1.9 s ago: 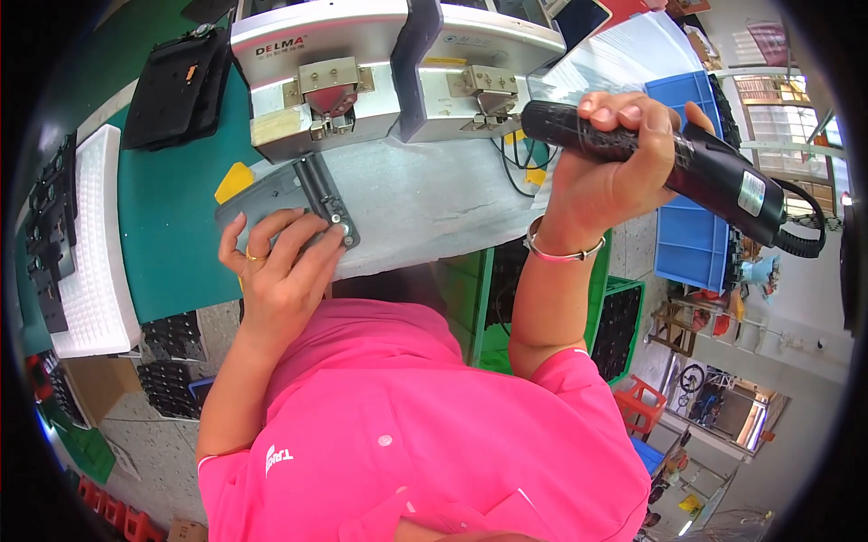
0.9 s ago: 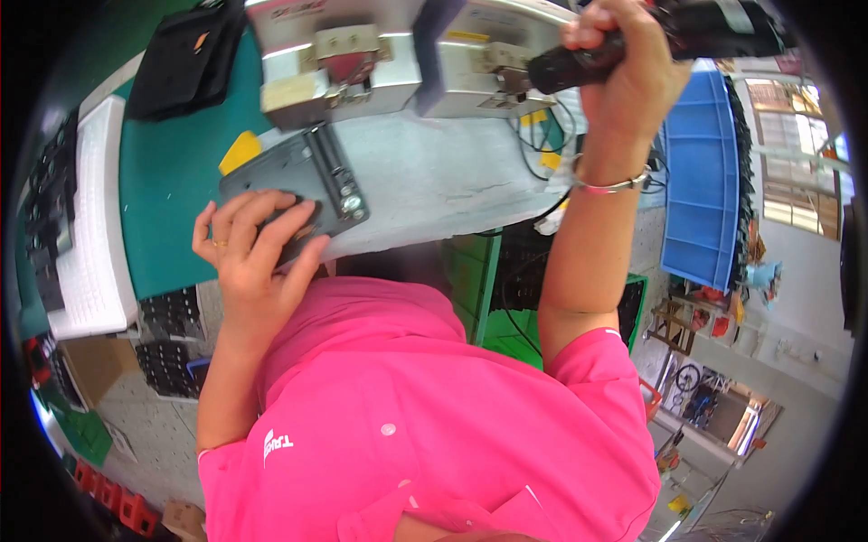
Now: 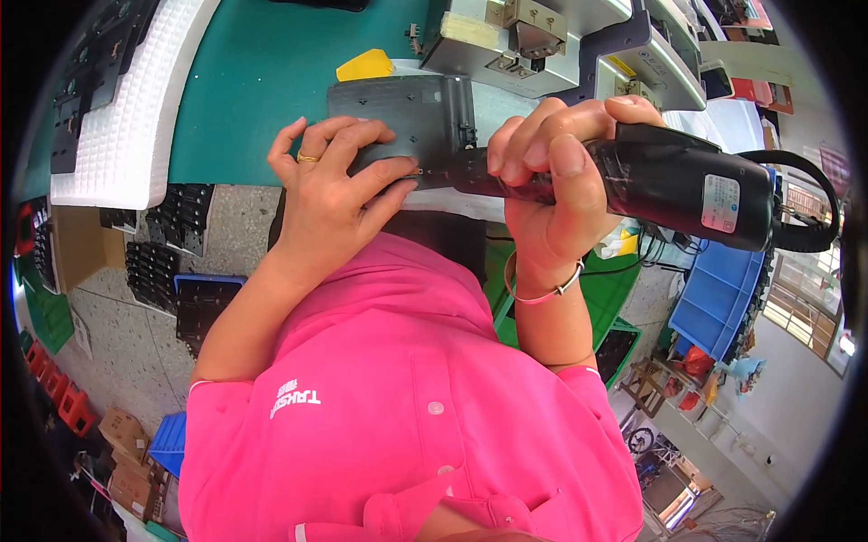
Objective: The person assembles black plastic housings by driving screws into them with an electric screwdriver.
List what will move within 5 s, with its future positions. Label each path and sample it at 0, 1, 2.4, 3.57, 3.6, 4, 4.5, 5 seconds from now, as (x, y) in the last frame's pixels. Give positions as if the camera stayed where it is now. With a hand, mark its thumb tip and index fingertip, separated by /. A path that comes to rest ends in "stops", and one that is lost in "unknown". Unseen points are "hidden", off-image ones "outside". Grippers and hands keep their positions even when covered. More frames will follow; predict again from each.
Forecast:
black electric screwdriver: (624, 176) (545, 110) (767, 174) (582, 172) (580, 164) (539, 205) (675, 233) (633, 193)
black plastic housing: (401, 130) (375, 111) (400, 141) (424, 133) (423, 133) (413, 138) (360, 159) (337, 111)
left hand: (398, 186)/(402, 172) (393, 184)/(394, 165) (397, 192)/(400, 173) (415, 194)/(409, 173) (415, 193)/(410, 171) (385, 192)/(397, 89) (330, 234)/(332, 113) (269, 116)/(248, 77)
right hand: (569, 141)/(618, 85) (436, 116)/(496, 70) (734, 127)/(766, 116) (443, 140)/(513, 69) (436, 133)/(502, 62) (421, 142)/(480, 107) (672, 211)/(707, 179) (602, 164)/(642, 141)

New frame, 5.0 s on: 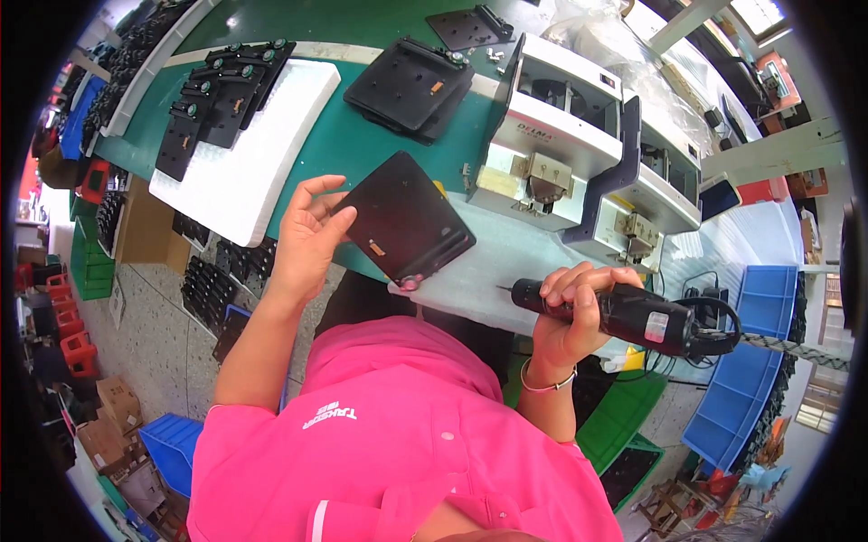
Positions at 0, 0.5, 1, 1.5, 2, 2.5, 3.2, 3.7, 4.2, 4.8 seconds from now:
black electric screwdriver: (610, 310) (620, 314) (620, 310) (618, 309) (615, 309) (614, 302) (631, 316) (673, 256) (673, 239) (664, 214)
black plastic housing: (404, 221) (403, 2) (369, 42) (442, 91) (410, 82) stops
black plastic housing: (178, 142) (178, 142) (178, 142) (178, 142) (178, 142) (187, 126) (182, 134) (334, 215) (451, 268) (451, 261)
left hand: (354, 214)/(342, 179) (354, 5)/outside outside (466, 53)/(471, 22) (427, 72)/(410, 12) (213, 135)/(163, 113) (190, 160)/(161, 122) (298, 285)/(291, 167) (411, 311)/(454, 232) (406, 302)/(448, 224)
right hand: (584, 287)/(625, 267) (590, 291)/(626, 271) (588, 289)/(624, 265) (594, 286)/(628, 267) (596, 291)/(632, 266) (604, 280)/(631, 260) (634, 294)/(663, 272) (663, 214)/(714, 191) (654, 192)/(704, 177) (628, 171)/(682, 133)

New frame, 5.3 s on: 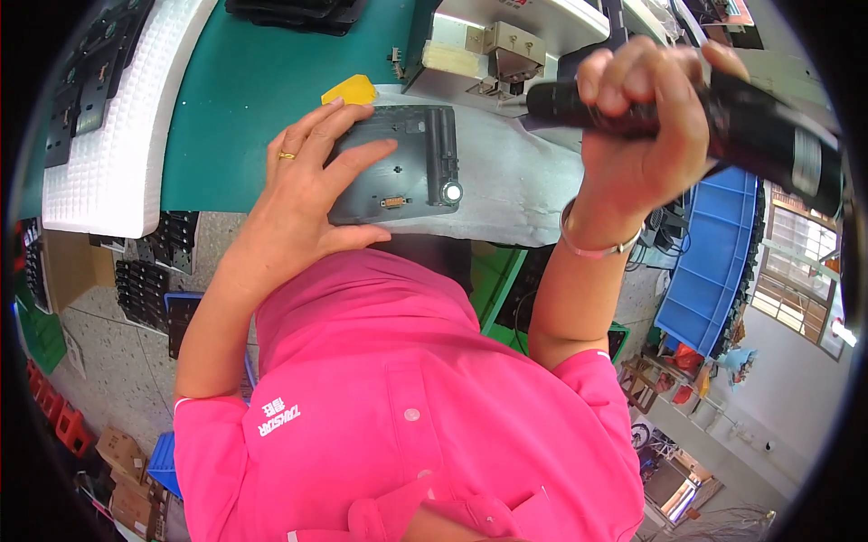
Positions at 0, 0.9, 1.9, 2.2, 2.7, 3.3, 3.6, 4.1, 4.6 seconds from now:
black electric screwdriver: (698, 122) (623, 179) (652, 214) (650, 216) (649, 222) (645, 218) (639, 191) (625, 190) (623, 186)
left hand: (373, 235)/(386, 143) (425, 229)/(444, 204) (445, 202)/(449, 183) (445, 202)/(441, 187) (441, 206)/(442, 192) (441, 211)/(444, 195) (432, 216)/(442, 194) (433, 217)/(448, 201) (431, 211)/(441, 201)
right hand: (672, 69)/(718, 34) (581, 153)/(632, 100) (668, 202)/(718, 146) (664, 204)/(718, 148) (648, 219)/(709, 158) (618, 224)/(681, 151) (612, 163)/(665, 115) (572, 162)/(635, 99) (517, 149)/(582, 113)

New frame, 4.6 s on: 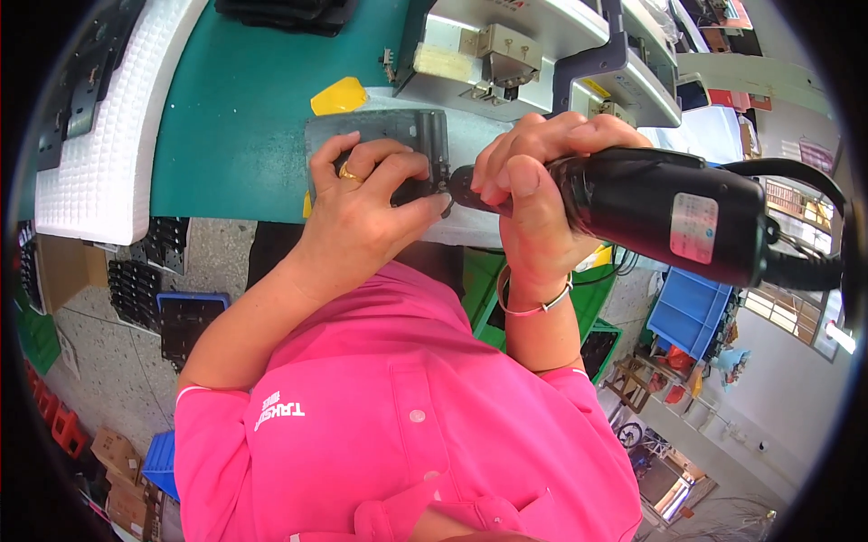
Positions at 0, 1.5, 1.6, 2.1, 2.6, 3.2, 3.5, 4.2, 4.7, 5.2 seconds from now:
black electric screwdriver: (617, 201) (700, 180) (672, 223) (623, 247) (611, 272) (701, 276) (719, 244) (733, 178) (727, 187) (646, 253)
left hand: (423, 218)/(432, 208) (419, 207)/(431, 198) (416, 209)/(432, 199) (412, 213)/(439, 203) (416, 212)/(439, 203) (409, 219)/(431, 208) (403, 221)/(423, 210) (406, 218)/(425, 207) (388, 225)/(403, 208) (374, 234)/(381, 209)
right hand: (509, 160)/(578, 124) (677, 133)/(720, 94) (655, 190)/(701, 137) (578, 214)/(638, 169) (545, 227)/(610, 207) (705, 244)/(731, 234) (722, 210)/(747, 210) (707, 132)/(734, 126) (726, 153)/(744, 151) (647, 223)/(687, 183)

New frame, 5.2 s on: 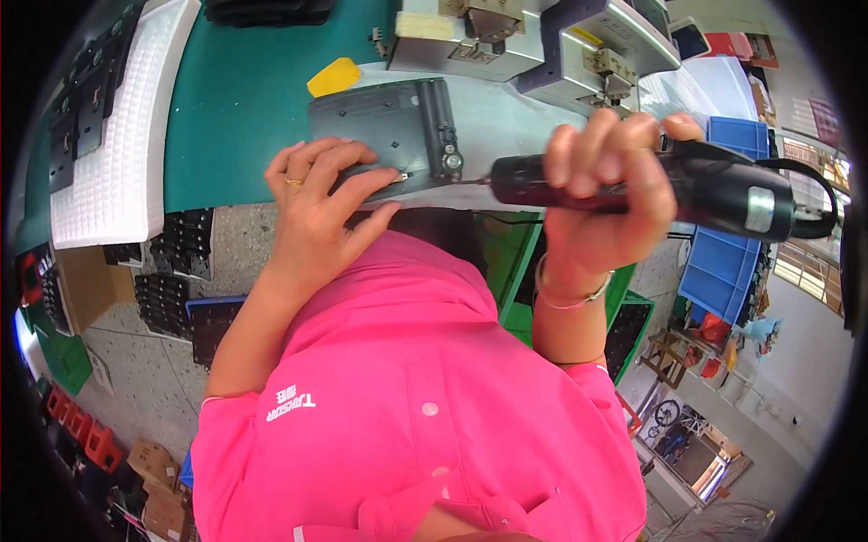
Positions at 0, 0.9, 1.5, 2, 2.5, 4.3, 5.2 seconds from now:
black electric screwdriver: (658, 187) (596, 164) (598, 205) (577, 158) (557, 129) (729, 208) (670, 206)
black plastic housing: (385, 140) (382, 140) (382, 140) (381, 139) (382, 135) (407, 131) (395, 131)
left hand: (382, 207)/(385, 180) (389, 204)/(391, 182) (400, 208)/(400, 191) (390, 193)/(387, 181) (390, 194)/(387, 181) (440, 199)/(457, 179) (449, 168)/(457, 149)
right hand: (652, 151)/(689, 108) (547, 130)/(595, 77) (550, 176)/(610, 90) (492, 126)/(560, 71) (421, 123)/(468, 60) (739, 174)/(762, 183) (698, 191)/(741, 148)

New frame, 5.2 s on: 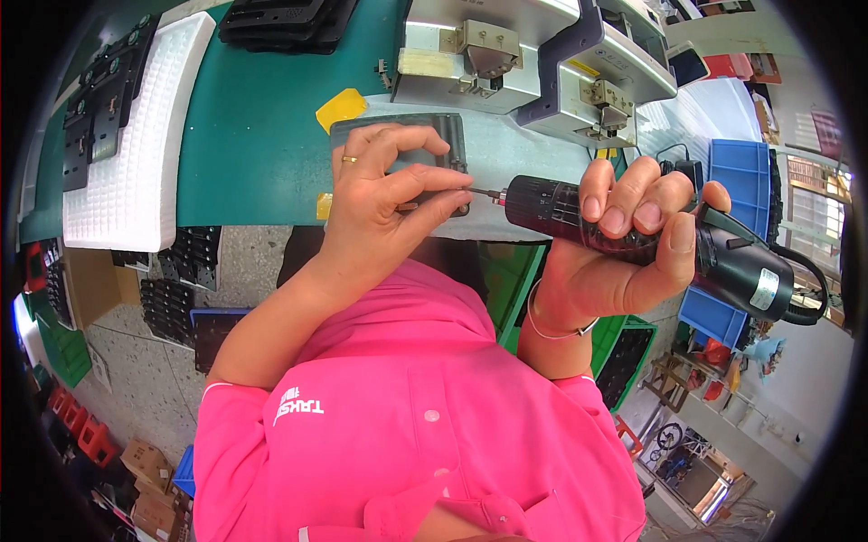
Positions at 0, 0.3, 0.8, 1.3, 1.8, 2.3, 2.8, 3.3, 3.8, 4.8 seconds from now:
black electric screwdriver: (658, 237) (655, 239) (616, 222) (569, 211) (534, 191) (515, 193) (501, 203) (646, 225) (626, 215) (625, 218)
black plastic housing: (400, 163) (399, 164) (397, 165) (395, 166) (398, 164) (400, 163) (391, 170) (393, 167) (243, 90) outside
left hand: (450, 199)/(458, 181) (453, 207)/(461, 193) (423, 220)/(420, 201) (397, 224)/(392, 201) unknown
right hand: (685, 223)/(730, 177) (681, 221)/(731, 169) (612, 208)/(670, 132) (535, 186)/(600, 97) (462, 157)/(536, 96) (426, 169)/(507, 89) (401, 170)/(481, 134) (652, 198)/(688, 168) (598, 188)/(634, 166) (605, 199)/(633, 176)

